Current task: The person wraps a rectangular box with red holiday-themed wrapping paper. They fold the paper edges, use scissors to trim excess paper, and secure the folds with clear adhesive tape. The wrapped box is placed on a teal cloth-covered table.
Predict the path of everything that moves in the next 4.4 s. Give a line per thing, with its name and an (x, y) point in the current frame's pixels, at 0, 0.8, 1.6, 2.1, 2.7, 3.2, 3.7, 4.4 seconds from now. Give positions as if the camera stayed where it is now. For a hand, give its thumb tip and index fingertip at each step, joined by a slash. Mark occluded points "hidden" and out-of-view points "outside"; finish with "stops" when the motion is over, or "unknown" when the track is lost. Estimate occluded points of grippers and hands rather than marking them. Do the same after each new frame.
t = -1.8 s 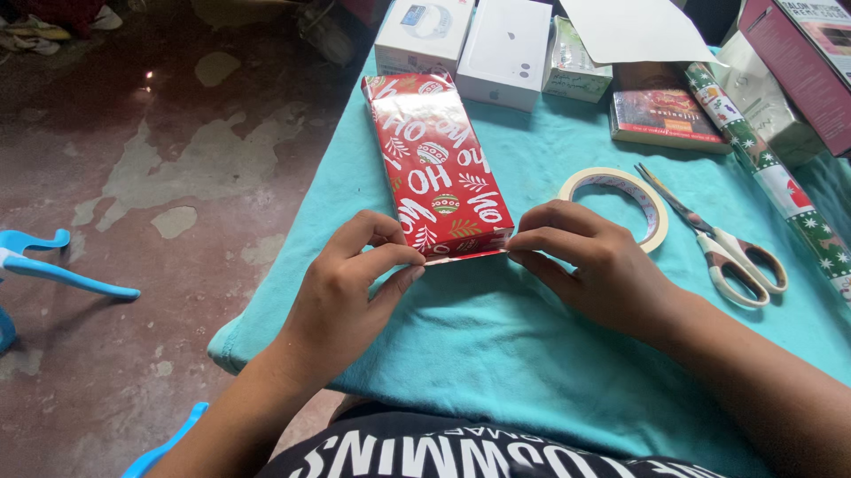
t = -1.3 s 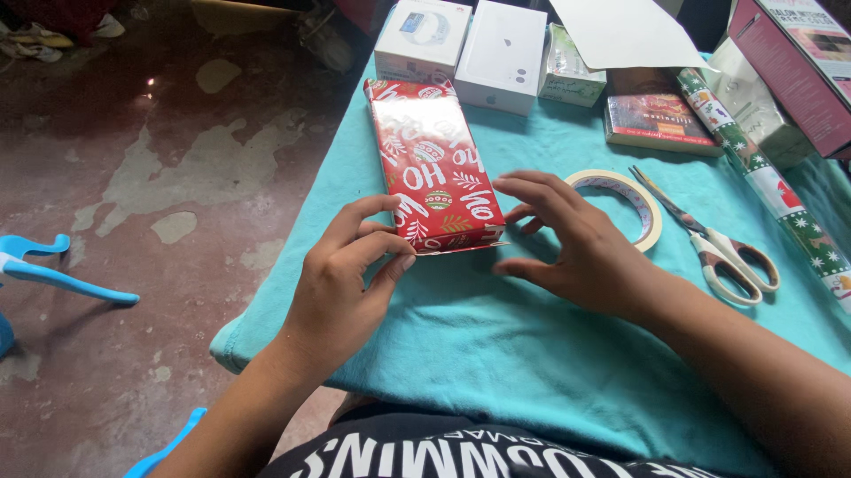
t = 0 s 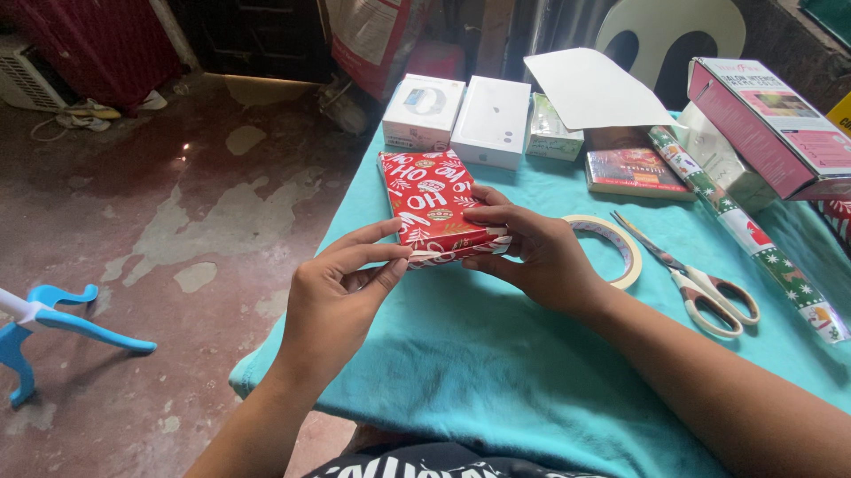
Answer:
left hand: (400, 267)/(408, 253) (411, 274)/(405, 261) (445, 258)/(400, 194) (443, 249)/(418, 205) (430, 241)/(420, 216) (423, 236)/(425, 222) (467, 242)/(437, 213) (437, 224)/(439, 215)
right hand: (477, 269)/(465, 216) (473, 270)/(463, 219) (471, 265)/(463, 216) (471, 259)/(464, 213) (483, 249)/(467, 217) (496, 231)/(471, 216) (489, 241)/(474, 214) (511, 215)/(481, 211)

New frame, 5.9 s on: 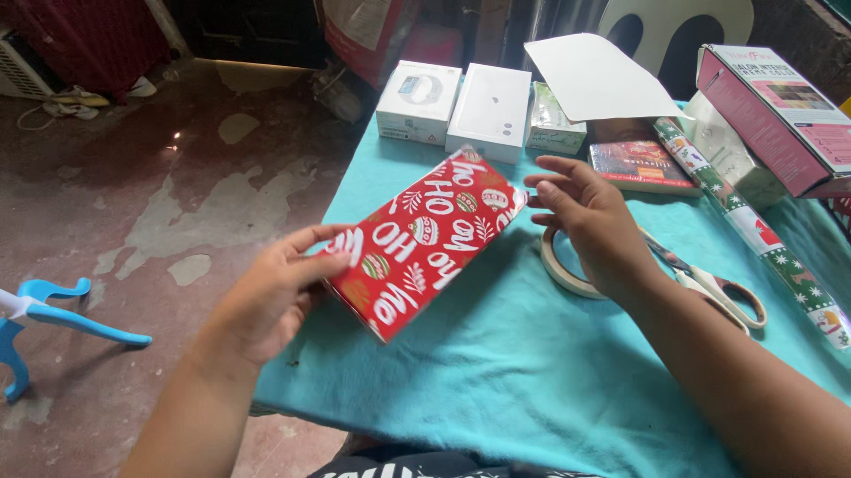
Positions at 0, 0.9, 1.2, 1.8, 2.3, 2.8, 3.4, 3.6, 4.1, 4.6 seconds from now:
box wrapped in red holiday paper: (423, 242) (422, 245) (421, 247) (430, 253) (427, 252) (413, 256) (417, 259) (412, 258) (418, 260) (423, 248)
left hand: (340, 259)/(350, 234) (309, 208)/(293, 190) (291, 209)/(289, 193) (294, 213)/(304, 202) (301, 212)/(310, 202) (289, 213)/(299, 203) (376, 320)/(339, 190) (371, 318)/(339, 188) (372, 322)/(343, 198) (293, 214)/(294, 202)
right hand: (543, 187)/(536, 166) (536, 229)/(524, 219) (523, 238)/(510, 230) (527, 241)/(524, 246) (522, 232)/(513, 243) (504, 248)/(500, 250) (498, 239)/(488, 252) (493, 243)/(486, 252) (498, 243)/(494, 252) (512, 239)/(511, 241)

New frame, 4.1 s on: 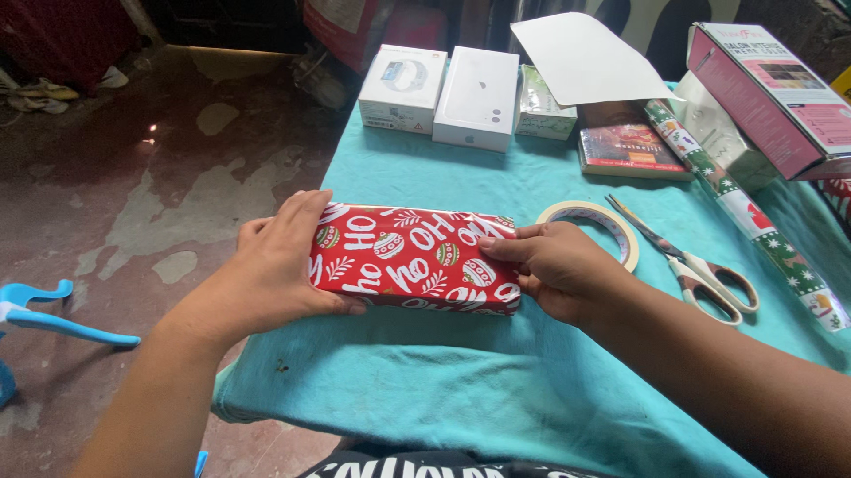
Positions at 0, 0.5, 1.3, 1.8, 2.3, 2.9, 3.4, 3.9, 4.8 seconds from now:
box wrapped in red holiday paper: (406, 256) (411, 245) (409, 247) (423, 250) (417, 230) (410, 216) (374, 170) (400, 197) (416, 181)
left hand: (360, 323)/(324, 193) (269, 214)/(272, 199) (368, 271)/(320, 190) (473, 307)/(470, 242) (442, 283)/(453, 225) (433, 273)/(409, 196) (390, 214)/(391, 168) (408, 233)/(414, 191) (435, 237)/(444, 181)
right hand: (489, 237)/(484, 245) (503, 232)/(502, 234) (517, 238)/(501, 256) (513, 198)/(499, 200) (512, 149)/(474, 173) (549, 153)/(485, 185) (547, 163)/(512, 168) (497, 190)/(489, 190) (709, 290)/(700, 256)

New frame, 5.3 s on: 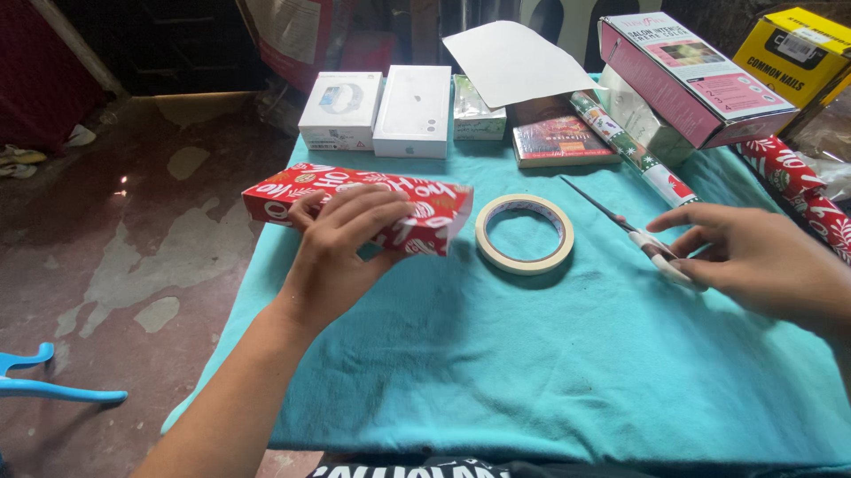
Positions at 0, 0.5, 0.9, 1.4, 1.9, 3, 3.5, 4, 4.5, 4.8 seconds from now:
box wrapped in red holiday paper: (362, 207) (369, 224) (360, 229) (364, 226) stops
scissors with white and brown handles: (636, 235) (572, 315) (565, 314) (555, 319) (520, 314) (497, 300) stops
left hand: (410, 254)/(408, 212) (403, 283)/(416, 241) (429, 295)/(437, 281) (443, 289)/(449, 287) (394, 277)/(405, 249) (405, 279)/(415, 272) stops
right hand: (673, 273)/(662, 241) (613, 350)/(589, 317) (618, 349)/(588, 311) (605, 354)/(570, 311) (576, 350)/(535, 307) (561, 324)/(523, 293) (561, 321)/(525, 288) stops

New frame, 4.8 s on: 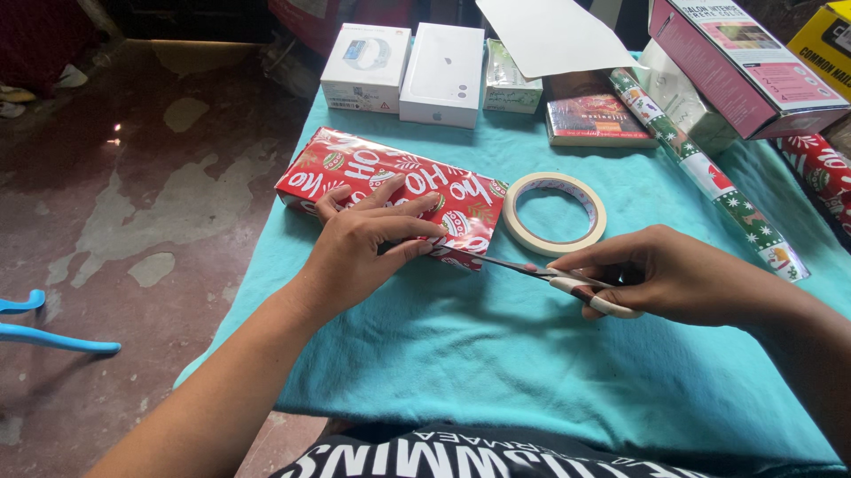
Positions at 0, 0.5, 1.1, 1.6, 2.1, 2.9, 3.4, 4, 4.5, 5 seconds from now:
box wrapped in red holiday paper: (391, 195) (390, 193) (382, 204) (402, 158) (394, 151) stops
scissors with white and brown handles: (547, 276) (603, 273) (604, 261) (630, 247) (603, 214) (590, 188) stops
left hand: (427, 252)/(438, 238) (428, 268)/(442, 206) (375, 227)/(375, 174) (449, 154)/(455, 126) (457, 146)/(464, 142) (452, 148)/(455, 144) (450, 153)/(452, 150) stops
right hand: (592, 302)/(552, 267) (641, 308)/(606, 267) (631, 297)/(600, 255) (645, 287)/(620, 258) (646, 255)/(616, 208) (636, 223)/(602, 182) (630, 202)/(591, 173) (637, 211)/(593, 178) (639, 216)/(598, 183) (638, 229)/(603, 186)

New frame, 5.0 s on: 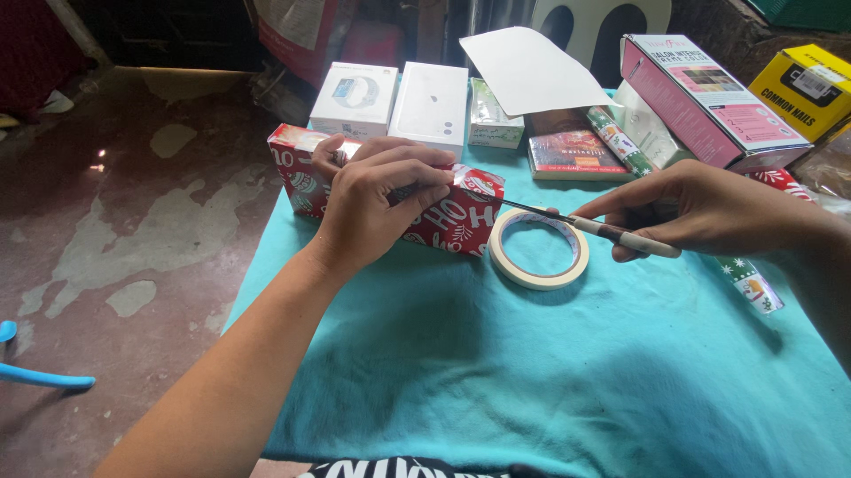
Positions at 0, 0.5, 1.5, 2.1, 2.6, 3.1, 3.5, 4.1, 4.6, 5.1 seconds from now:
box wrapped in red holiday paper: (388, 191) (387, 191) (365, 211) (372, 210) (374, 210) stops
scissors with white and brown handles: (570, 220) (570, 221) (593, 268) (542, 304) (531, 291) (520, 284) stops
left hand: (443, 190)/(443, 189) (444, 191)/(444, 190) (423, 180)/(426, 174) (395, 265)/(415, 215) (408, 263)/(423, 237) (412, 260)/(425, 241) (423, 268)/(424, 250) (413, 269)/(418, 252) (416, 268)/(420, 250) (420, 268)/(420, 252)
right hand: (620, 260)/(586, 219) (621, 252)/(588, 219) (627, 288)/(594, 263) (571, 330)/(539, 304) (561, 332)/(527, 287) (553, 312)/(518, 277) (556, 310)/(524, 279) (548, 331)/(515, 284) (552, 314)/(516, 280) (551, 313)/(516, 287)

